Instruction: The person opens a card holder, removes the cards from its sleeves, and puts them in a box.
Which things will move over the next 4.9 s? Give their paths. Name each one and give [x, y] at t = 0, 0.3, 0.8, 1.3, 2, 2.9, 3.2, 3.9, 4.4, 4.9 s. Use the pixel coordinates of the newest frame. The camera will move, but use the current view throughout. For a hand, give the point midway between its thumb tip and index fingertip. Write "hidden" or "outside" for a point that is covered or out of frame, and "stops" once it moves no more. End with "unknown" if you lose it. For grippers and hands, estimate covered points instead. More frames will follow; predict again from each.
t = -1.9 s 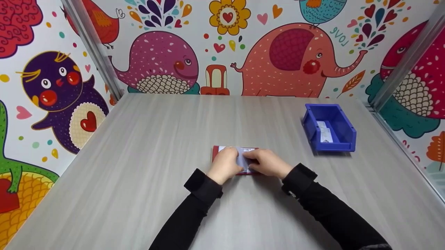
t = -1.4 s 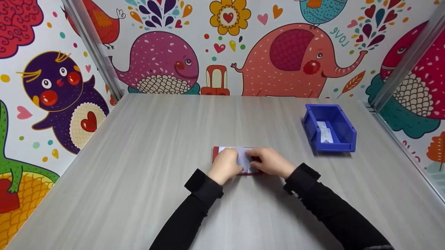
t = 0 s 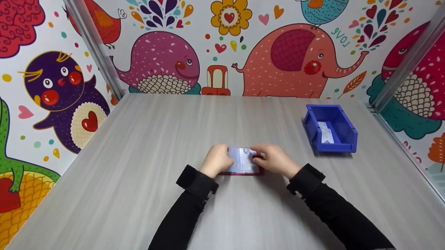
left hand: [228, 162] [224, 159] [221, 160] [218, 162] [218, 162] [218, 162] [218, 161] [235, 158] [237, 162] [235, 164]
right hand: [252, 157] [252, 159] [252, 161] [253, 163] [255, 167] stops

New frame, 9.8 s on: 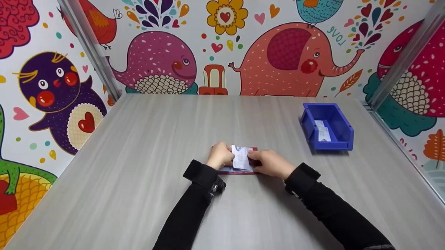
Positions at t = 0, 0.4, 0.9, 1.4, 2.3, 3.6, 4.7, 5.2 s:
white printed card: [240, 157] [236, 157] [233, 157] [232, 157] [229, 153] [241, 152] [247, 151] [260, 146]
left hand: [229, 159] [227, 159] [223, 160] [223, 160] [221, 155] [232, 153] [236, 152] [224, 147]
right hand: [250, 167] [250, 167] [250, 167] [251, 168] [250, 167] [249, 152] [252, 151] [266, 146]

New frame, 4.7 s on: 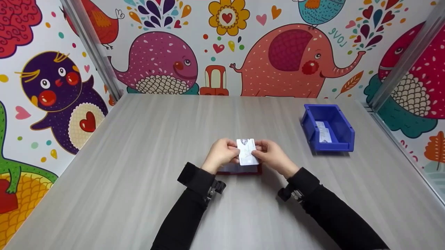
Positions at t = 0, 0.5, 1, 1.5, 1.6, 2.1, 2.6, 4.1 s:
white printed card: [248, 152] [261, 147] [275, 145] [282, 144] [285, 142] [302, 137] [324, 127] hidden
left hand: [237, 153] [225, 148] [220, 152] [217, 159] stops
right hand: [253, 152] [267, 147] [281, 145] [288, 144] [290, 143] [308, 138] [330, 128] unknown

